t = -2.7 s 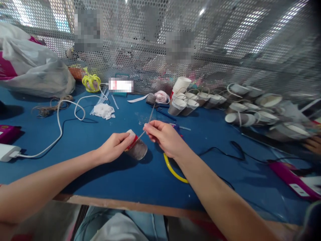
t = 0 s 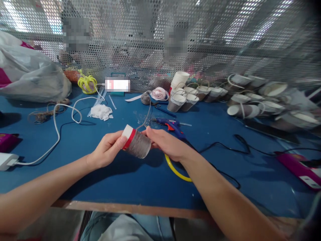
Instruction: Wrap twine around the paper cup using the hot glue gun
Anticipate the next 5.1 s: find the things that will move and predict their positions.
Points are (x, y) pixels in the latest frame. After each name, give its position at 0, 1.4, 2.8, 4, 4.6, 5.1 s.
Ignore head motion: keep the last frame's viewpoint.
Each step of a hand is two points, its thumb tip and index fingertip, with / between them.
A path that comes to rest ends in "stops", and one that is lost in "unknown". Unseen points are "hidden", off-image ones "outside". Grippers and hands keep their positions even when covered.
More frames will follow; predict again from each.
twine-wrapped paper cup with red band: (136, 143) (141, 160) (140, 152) (137, 153) (133, 144) (133, 144)
blue hot glue gun: (171, 125) (171, 125) (171, 125) (171, 126) (173, 124) (166, 140)
strand of twine: (145, 123) (139, 131) (141, 130) (138, 121) stops
left hand: (126, 138)/(127, 148) (138, 161)/(138, 162) (136, 157)/(140, 150) (135, 140)/(134, 154) (130, 135)/(128, 148) (130, 134)/(131, 146)
right hand: (143, 129)/(136, 140) (135, 134)/(132, 137) (137, 135)/(136, 136) (174, 122)/(177, 126) (167, 133)/(169, 137) (159, 149)/(173, 162)

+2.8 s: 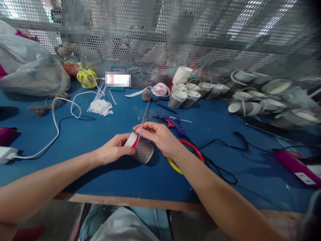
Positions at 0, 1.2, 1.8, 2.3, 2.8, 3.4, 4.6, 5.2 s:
twine-wrapped paper cup with red band: (140, 147) (137, 149) (133, 140) stops
blue hot glue gun: (173, 123) (172, 122) (174, 120) (167, 136) (165, 140) (164, 146) (167, 139) (166, 144)
strand of twine: (141, 125) (139, 116) stops
left hand: (136, 152)/(140, 146) (136, 136)/(134, 149) (130, 130)/(128, 143) (130, 129)/(131, 142) (130, 128)/(133, 138) (130, 128)/(133, 140) (130, 129)/(132, 140) (130, 129)/(135, 139)
right hand: (138, 130)/(137, 132) (175, 119)/(178, 123) (168, 129)/(170, 133) (159, 145)/(173, 158) unknown

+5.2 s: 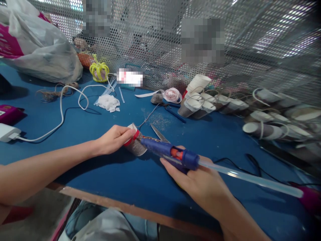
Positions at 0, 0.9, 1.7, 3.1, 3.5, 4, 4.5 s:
blue hot glue gun: (173, 153) (176, 145) (174, 153) (173, 151) (169, 156) (175, 143) (185, 128)
left hand: (136, 130)/(139, 142) (135, 132)/(133, 145) (135, 132)/(136, 142) (136, 131)/(136, 142) (136, 131)/(137, 143) (135, 131)/(134, 143) (135, 132)/(132, 145)
right hand: (167, 157)/(162, 160) (166, 150)/(165, 154) (166, 157)/(165, 160) (167, 156)/(164, 158) (165, 158)/(161, 162) (166, 151)/(175, 165) (176, 132)/(178, 138)

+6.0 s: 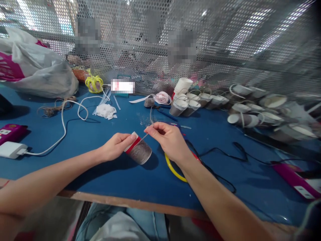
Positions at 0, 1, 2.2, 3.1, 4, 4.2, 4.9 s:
twine-wrapped paper cup with red band: (138, 149) (142, 155) (141, 156) (141, 141) (138, 151) (136, 146) (135, 144)
blue hot glue gun: (173, 126) (173, 126) (173, 126) (173, 126) (173, 126) (173, 126) (178, 121)
strand of twine: (147, 133) (148, 135) (145, 133) (142, 122) stops
left hand: (136, 135)/(136, 147) (138, 143)/(131, 156) (137, 144)/(129, 156) (138, 144)/(140, 143) (138, 139)/(132, 152) (136, 137)/(134, 149) (134, 135)/(132, 147)
right hand: (146, 128)/(147, 133) (146, 131)/(147, 138) (141, 136)/(146, 144) (139, 150)/(139, 134) (147, 130)/(145, 139) (180, 117)/(182, 123) (170, 128)/(171, 131)

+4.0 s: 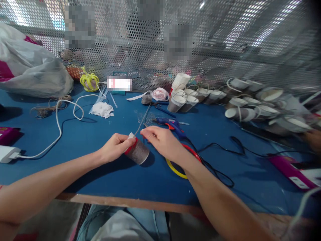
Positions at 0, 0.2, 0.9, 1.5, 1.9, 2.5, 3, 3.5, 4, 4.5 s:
twine-wrapped paper cup with red band: (136, 150) (134, 145) (133, 143) stops
blue hot glue gun: (171, 125) (171, 125) (176, 117) (166, 138) (163, 142) (160, 147) (161, 146) (162, 143) (161, 145) (165, 137)
left hand: (136, 137)/(130, 151) (133, 135)/(132, 148) (131, 134)/(130, 146) (131, 132)/(131, 143) (131, 131)/(133, 141) (132, 131)/(135, 140) (132, 131)/(135, 141) (131, 131)/(133, 141) (131, 132)/(134, 142) (131, 133)/(132, 144)
right hand: (145, 128)/(143, 137) (178, 113)/(180, 120) (168, 125)/(170, 128) (159, 149)/(163, 154) (158, 151)/(159, 153) (158, 153)/(160, 155) (157, 154)/(159, 155) (159, 149)/(160, 152) (159, 151)/(158, 155) (159, 148)/(175, 162)

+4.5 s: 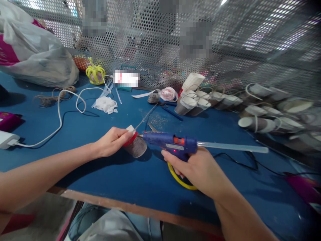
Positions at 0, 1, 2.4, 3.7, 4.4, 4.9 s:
blue hot glue gun: (174, 143) (174, 139) (174, 145) (167, 155) (173, 144) (173, 135)
right hand: (163, 152)/(180, 170) (165, 148)/(179, 164) (163, 153)/(183, 173) (161, 161)/(163, 164) (165, 152)/(175, 168) (165, 143)/(168, 151)

